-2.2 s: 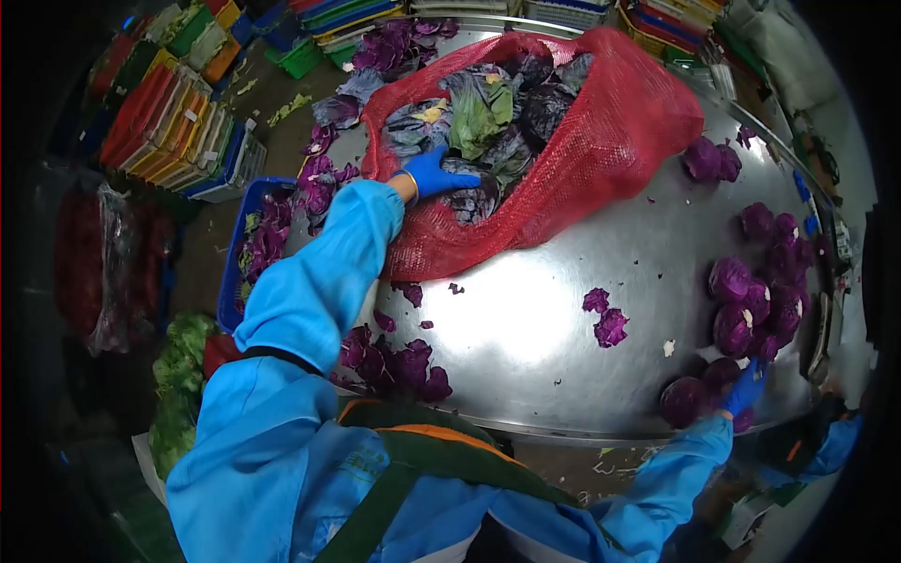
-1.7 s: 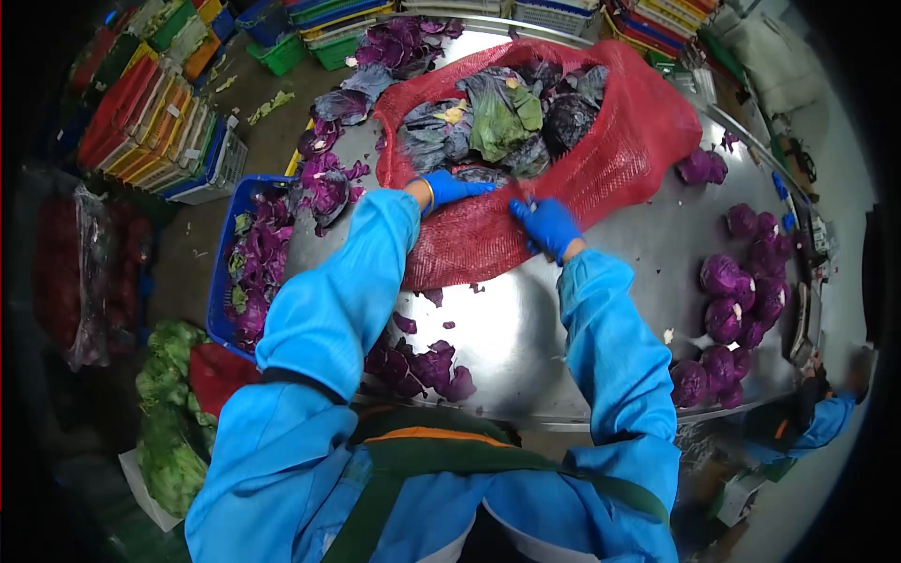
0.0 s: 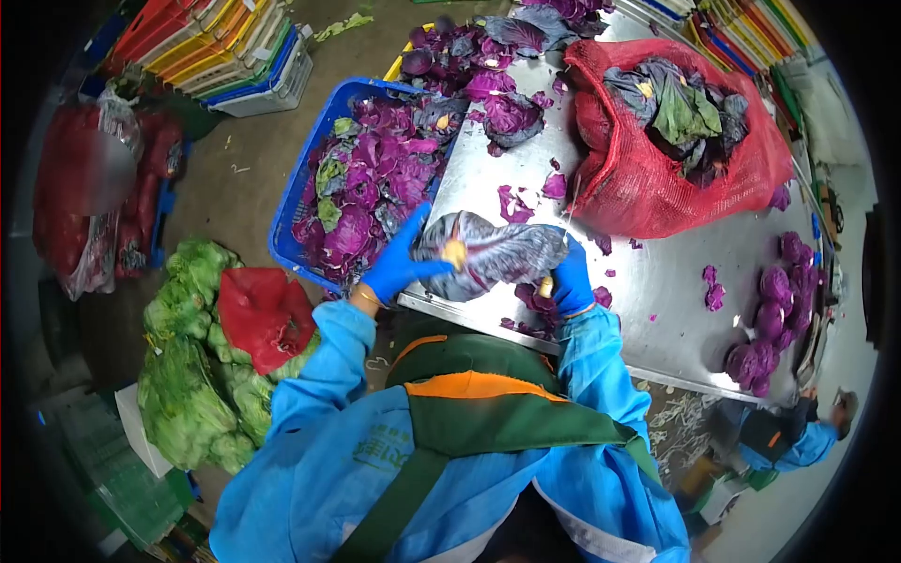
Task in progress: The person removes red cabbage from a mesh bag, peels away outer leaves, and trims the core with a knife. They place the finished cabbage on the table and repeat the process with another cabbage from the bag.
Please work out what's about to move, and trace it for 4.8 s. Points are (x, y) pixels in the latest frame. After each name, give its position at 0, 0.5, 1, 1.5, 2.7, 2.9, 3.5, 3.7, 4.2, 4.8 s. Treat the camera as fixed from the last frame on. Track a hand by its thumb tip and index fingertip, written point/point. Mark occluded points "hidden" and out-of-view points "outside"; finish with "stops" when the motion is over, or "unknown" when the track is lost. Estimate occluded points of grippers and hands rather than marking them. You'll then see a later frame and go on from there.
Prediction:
red cabbage head: (465, 256) (506, 241) (531, 234) (531, 231) (486, 236) (481, 230) (477, 229) (476, 237) (476, 236) (494, 247)
curved knife: (548, 274) (556, 263) (556, 275) (549, 250) (503, 162) (505, 225) (567, 199) (548, 204) (516, 210) (540, 183)
left hand: (455, 266)/(437, 206) (517, 258)/(486, 194) (544, 255)/(518, 191) (545, 246)/(520, 188) (489, 257)/(452, 199) (491, 254)/(452, 203) (459, 211)/(440, 175) (477, 242)/(441, 201) (483, 246)/(448, 203) (496, 257)/(464, 211)
right hand: (543, 241)/(539, 230) (555, 274)/(552, 265) (546, 285)/(551, 281) (549, 270)/(555, 262) (512, 184)/(514, 165) (517, 244)/(528, 203) (566, 217)/(574, 206) (544, 217)/(548, 186) (509, 228)/(519, 191) (538, 211)/(540, 200)

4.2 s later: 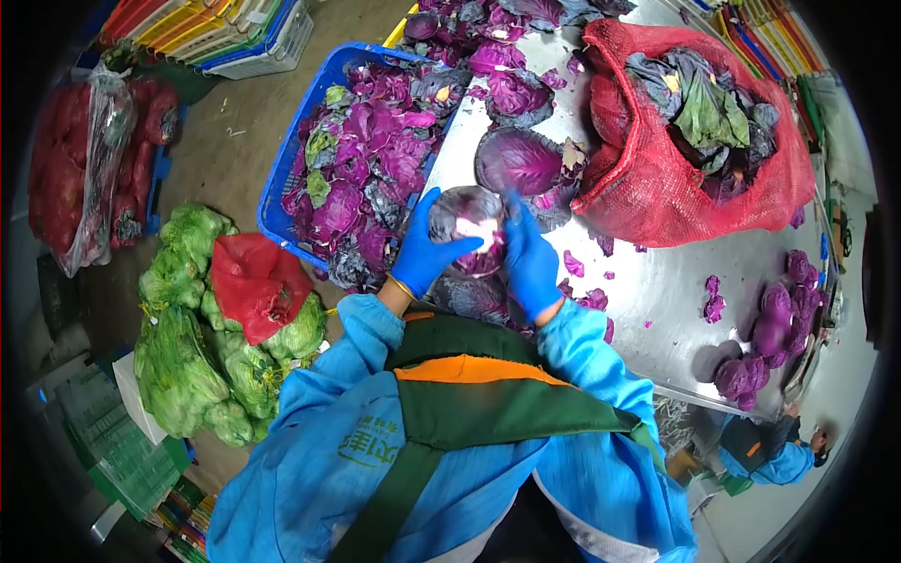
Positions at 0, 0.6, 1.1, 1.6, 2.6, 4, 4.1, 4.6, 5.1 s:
red cabbage head: (467, 229) (486, 243) (479, 238) (478, 235) (475, 228) (484, 237) (464, 226) (480, 222) (487, 225)
curved knife: (512, 208) (543, 178) (564, 209) (525, 198) (506, 188) (541, 169) (553, 163) (483, 211) (510, 166)
left hand: (473, 244)/(439, 192) (486, 256)/(455, 202) (480, 250)/(435, 197) (487, 258)/(453, 200) (489, 258)/(439, 185) (482, 274)/(457, 191) (457, 256)/(424, 190) (495, 246)/(454, 177) (488, 256)/(468, 174)
right hand: (503, 227)/(518, 188) (537, 209)/(542, 195) (559, 242)/(567, 222) (515, 218)/(522, 190) (507, 199)/(513, 176) (529, 183)/(543, 168) (539, 193)/(555, 180) (503, 231)/(506, 187) (511, 208)/(518, 182)

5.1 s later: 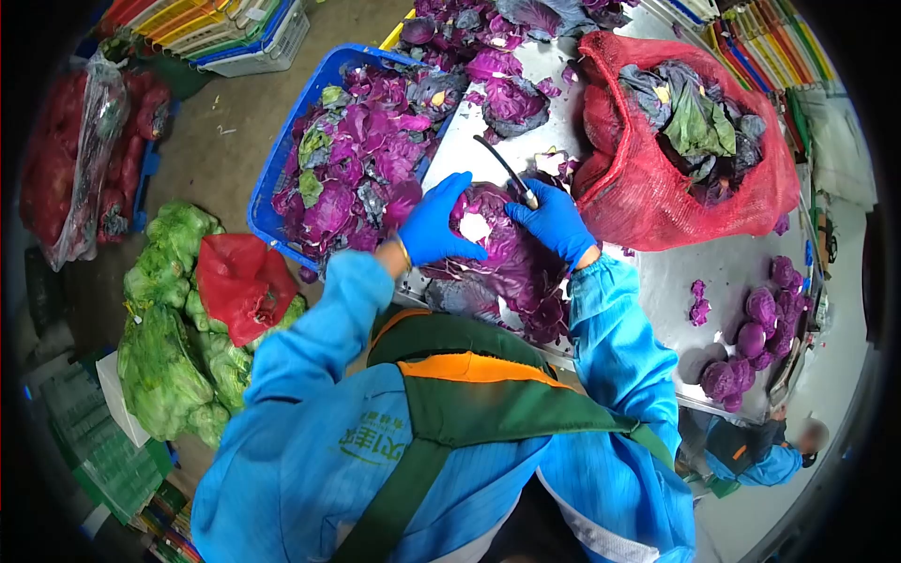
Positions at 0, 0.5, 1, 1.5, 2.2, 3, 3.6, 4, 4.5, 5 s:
red cabbage head: (483, 225) (474, 222) (479, 222) (474, 223) (479, 210) (488, 218) (465, 235) (454, 243) (445, 216) (452, 192)
curved knife: (507, 169) (541, 190) (469, 208) (541, 174) (483, 195) (494, 174) (520, 178) (489, 198) (527, 151) (494, 182)
left hand: (484, 256)/(466, 176) (482, 256)/(444, 180) (495, 259)/(448, 189) (465, 258)/(457, 176) (498, 248)/(455, 173) (498, 262)/(466, 179) (469, 280)/(433, 198) (465, 264)/(421, 202) (396, 225)/(379, 201) (464, 205)/(440, 163)
right hand: (507, 210)/(513, 185) (538, 220)/(541, 199) (495, 228)/(494, 187) (540, 192)/(548, 187) (508, 217)/(502, 178) (506, 196)/(509, 179) (500, 201)/(511, 204) (491, 238)/(496, 221) (501, 190)/(512, 170) (470, 222)/(473, 210)

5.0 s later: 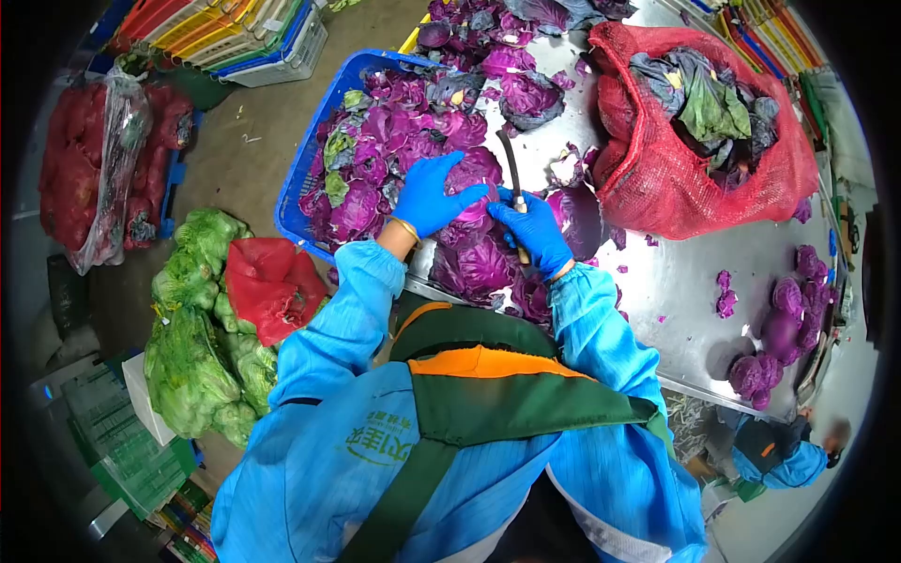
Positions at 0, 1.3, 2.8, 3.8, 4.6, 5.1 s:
red cabbage head: (472, 183) (433, 204) (429, 198) (429, 239) (454, 223) (428, 232)
curved knife: (512, 172) (475, 188) (453, 190) (511, 169) (510, 179) (513, 168)
left hand: (484, 194)/(459, 155) (431, 199)/(392, 196) (425, 193)/(400, 185) (433, 263)/(394, 204) (439, 243)/(423, 192) (442, 259)/(397, 199)
right hand: (490, 211)/(494, 200) (469, 231)/(488, 188) (466, 231)/(470, 202) (485, 195)/(493, 197) (494, 228)/(500, 210) (492, 202)/(497, 206)

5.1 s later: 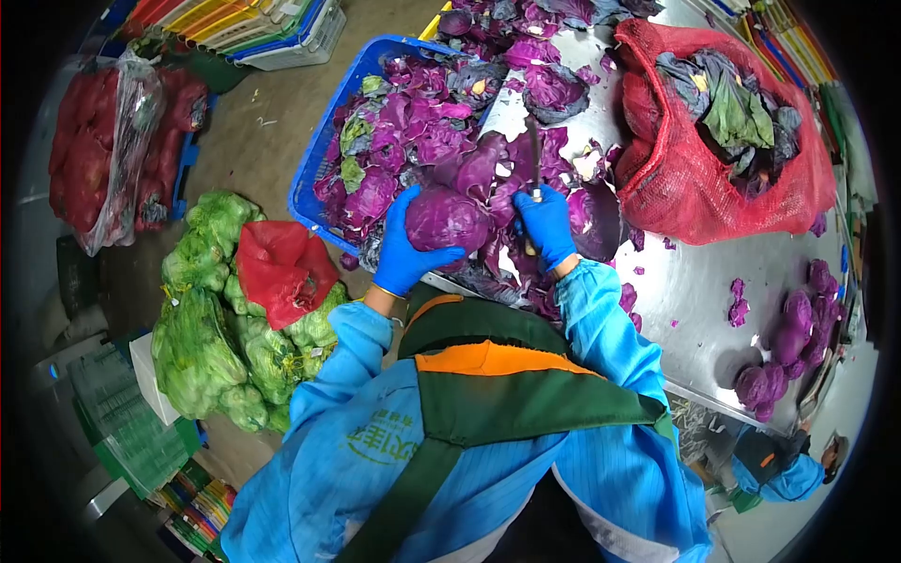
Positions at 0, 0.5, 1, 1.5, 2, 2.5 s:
red cabbage head: (446, 224) (455, 230) (422, 227) (442, 186) (459, 190) (537, 237)
curved knife: (535, 162) (518, 155) (614, 164) (489, 172) (620, 194) (629, 236)
left hand: (459, 252)/(416, 188) (461, 270)/(431, 194) (433, 259)/(388, 198) (456, 242)/(403, 152) (460, 244)/(419, 159) (503, 282)/(489, 190)
right hand: (512, 196)/(518, 200) (503, 195)/(517, 192) (582, 188)/(590, 189) (471, 218)/(490, 175) (558, 239)/(564, 215) (585, 298)/(596, 215)

